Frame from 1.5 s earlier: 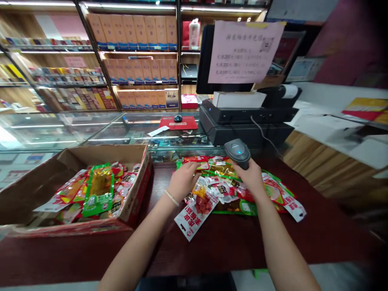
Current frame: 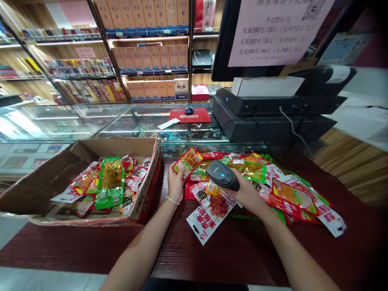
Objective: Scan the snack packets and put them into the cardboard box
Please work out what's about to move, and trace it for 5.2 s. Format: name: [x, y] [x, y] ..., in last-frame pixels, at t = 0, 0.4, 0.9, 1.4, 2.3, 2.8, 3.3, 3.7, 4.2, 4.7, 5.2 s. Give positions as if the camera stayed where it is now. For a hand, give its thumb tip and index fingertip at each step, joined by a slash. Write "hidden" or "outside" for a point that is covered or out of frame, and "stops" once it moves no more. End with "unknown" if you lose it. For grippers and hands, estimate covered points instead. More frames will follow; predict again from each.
gray barcode scanner: [222, 175] [224, 173] [221, 176] [203, 181] [232, 166] [231, 168] [227, 171] [226, 172] [216, 187] [218, 182] [221, 175]
red-edged orange snack packet: [187, 162] [188, 163] [140, 156] [118, 182] [130, 187] stops
small white and pink snack packet: hidden hidden hidden hidden [201, 186] [188, 171] [184, 173] [190, 175] [184, 170] [184, 169] [122, 160]
left hand: [183, 166]/[179, 163] [184, 166]/[180, 163] [121, 176]/[115, 161] [120, 185]/[125, 177] [205, 198]/[206, 184] [194, 173]/[187, 166] [177, 164]/[185, 162] [191, 172]/[190, 166] [183, 167]/[184, 164] [185, 166]/[187, 162] [120, 171]/[121, 156]
right hand: [222, 187]/[222, 173] [224, 186]/[223, 174] [219, 190]/[217, 177] [202, 197]/[201, 181] [229, 179]/[230, 172] [227, 180]/[228, 173] [224, 184]/[225, 174] [223, 187]/[223, 174] [221, 202]/[214, 180] [221, 198]/[216, 181] [218, 190]/[218, 179]

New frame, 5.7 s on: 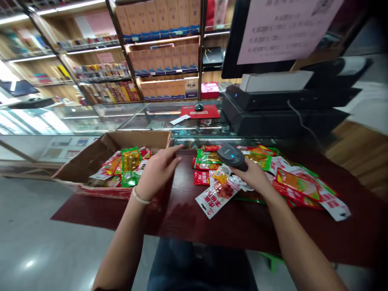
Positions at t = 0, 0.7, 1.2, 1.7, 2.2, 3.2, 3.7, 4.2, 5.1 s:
gray barcode scanner: [232, 157] [253, 151] [242, 155] [223, 170] [225, 166] [232, 162] [262, 187] [257, 165] [223, 169]
small white and pink snack packet: [144, 156] [144, 167] [144, 167] [144, 167] [144, 167] hidden hidden hidden hidden
small yellow snack packet: [221, 176] [222, 176] [197, 155] [198, 155] [197, 154] [155, 156] [146, 161] stops
white and red snack pouch: [218, 196] [218, 196] [218, 196] [218, 196] [218, 196] [218, 196] [226, 189] [214, 162] [199, 154]
left hand: [180, 159]/[184, 147] [228, 177]/[218, 173] [203, 158]/[199, 153] [200, 159]/[196, 154] [201, 156]/[197, 151] [157, 157]/[159, 149] [231, 212]/[224, 188] [206, 166]/[209, 163] [198, 160]/[196, 154]
right hand: [231, 168]/[231, 161] [250, 162]/[252, 155] [240, 165]/[240, 159] [225, 182]/[220, 167] [227, 178]/[223, 164] [230, 173]/[230, 162] [261, 202]/[259, 187] [251, 177]/[255, 165] [226, 181]/[224, 167]

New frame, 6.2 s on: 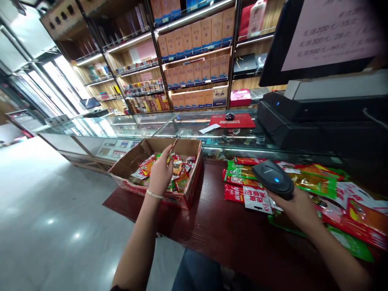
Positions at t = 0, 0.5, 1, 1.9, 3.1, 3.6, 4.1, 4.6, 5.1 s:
gray barcode scanner: [273, 178] [291, 170] [371, 168] [346, 168] [266, 184] [265, 185] [276, 179] [266, 175] [298, 169]
white and red snack pouch: [173, 148] [177, 162] stops
small pink snack packet with black label: hidden hidden hidden [259, 181] [224, 168] [226, 169] [217, 146] [182, 161] [182, 161]
long green-edged snack packet: [312, 183] [314, 181] [315, 179] [270, 200] [265, 198] stops
left hand: [174, 160]/[174, 148] [213, 166]/[217, 159] [291, 188]/[301, 180] [249, 190]/[263, 187] [231, 169]/[228, 166] [231, 170]/[228, 165] [217, 151]/[215, 142] [179, 160]/[181, 154] [248, 167]/[252, 162]
right hand: [267, 191]/[269, 184] [284, 183]/[287, 177] [352, 178]/[355, 179] [330, 179]/[334, 178] [269, 198]/[268, 180] [268, 199]/[264, 185] [270, 190]/[272, 176] [261, 188]/[264, 176] [292, 181]/[295, 174]

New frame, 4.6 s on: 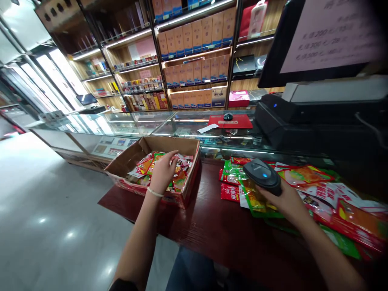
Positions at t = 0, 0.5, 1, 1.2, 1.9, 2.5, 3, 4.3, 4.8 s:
gray barcode scanner: [263, 175] [293, 170] [301, 169] [299, 170] [261, 183] [259, 185] [281, 177] [315, 170] [308, 170]
red snack packet: [241, 161] [241, 161] [249, 162] [250, 161] [218, 160] [220, 161] [234, 148] [179, 167] [179, 167]
long green-edged snack packet: [257, 199] [257, 199] [257, 199] [257, 199] [257, 199] [257, 199] [257, 199] [266, 203] [260, 202]
left hand: [177, 159]/[179, 152] [245, 167]/[249, 162] [245, 163]/[247, 163] [244, 162]/[247, 161] [225, 164]/[221, 161] [227, 166]/[221, 163] [239, 160]/[237, 150] [269, 193]/[272, 184] [250, 195]/[263, 189]
right hand: [257, 188]/[260, 176] [287, 181]/[290, 175] [293, 179]/[293, 180] [292, 180]/[291, 179] [265, 196]/[265, 180] [263, 198]/[261, 185] [276, 189]/[276, 180] [305, 181]/[307, 177] [300, 182]/[304, 175]

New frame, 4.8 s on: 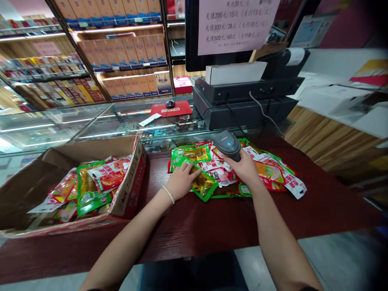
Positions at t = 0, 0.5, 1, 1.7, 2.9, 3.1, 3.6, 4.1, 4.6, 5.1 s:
gray barcode scanner: [227, 145] [225, 145] [222, 148] [203, 164] [200, 159] [200, 157] [220, 146] [223, 145] [221, 147] [200, 164]
long green-edged snack packet: [201, 183] [197, 174] [175, 160] [175, 157] [83, 165] [65, 194] stops
green-edged snack packet: [191, 154] [191, 154] [191, 154] [191, 154] [191, 154] [191, 154] [191, 154] [194, 155] [177, 159] [182, 167]
left hand: [193, 179]/[202, 170] [193, 179]/[195, 167] [166, 156]/[181, 157] [175, 164]/[174, 159] [76, 174]/[68, 160] [89, 173]/[90, 163] [186, 160]/[187, 153] [194, 162]/[195, 152] [177, 158]/[175, 155] [181, 165]/[181, 162]
right hand: [223, 156]/[225, 149] [222, 157]/[223, 151] [218, 159]/[221, 154] [204, 177]/[202, 163] [195, 171]/[198, 164] [195, 170]/[198, 163] [216, 159]/[218, 156] [219, 156]/[221, 152] [216, 158]/[218, 154] [200, 177]/[200, 160]

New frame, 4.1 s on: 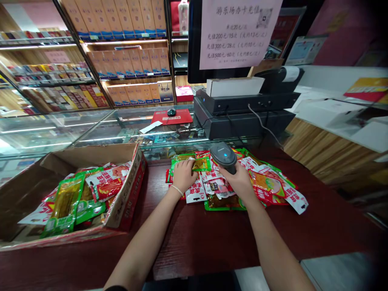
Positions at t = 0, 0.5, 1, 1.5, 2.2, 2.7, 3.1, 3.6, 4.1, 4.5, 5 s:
gray barcode scanner: [223, 156] [221, 158] [200, 175] [200, 174] [204, 166] [190, 170] [203, 163] [216, 159] [214, 161] [211, 163] [200, 172]
green-edged snack packet: [194, 164] [176, 168] [181, 176] [181, 176] [157, 161] [90, 179] [91, 183] stops
small red-edged orange snack packet: hidden [184, 174] [184, 174] [184, 174] [184, 174] [184, 174] [184, 174] [189, 173] [177, 167] [175, 169] [177, 165]
left hand: [194, 172]/[195, 161] [176, 167]/[175, 165] [180, 175]/[180, 171] [180, 175]/[181, 172] [146, 169]/[148, 159] [84, 185]/[86, 173] [151, 178]/[156, 167] [195, 182]/[189, 168] [169, 170]/[172, 167] [173, 166]/[172, 163] [181, 171]/[178, 162]
right hand: [219, 167]/[220, 163] [215, 169]/[218, 165] [200, 188]/[200, 171] [201, 188]/[199, 171] [200, 180]/[202, 172] [185, 183]/[188, 171] [200, 175]/[202, 168] [213, 170]/[215, 168] [210, 172]/[212, 167] [208, 175]/[209, 167] [200, 185]/[200, 169]

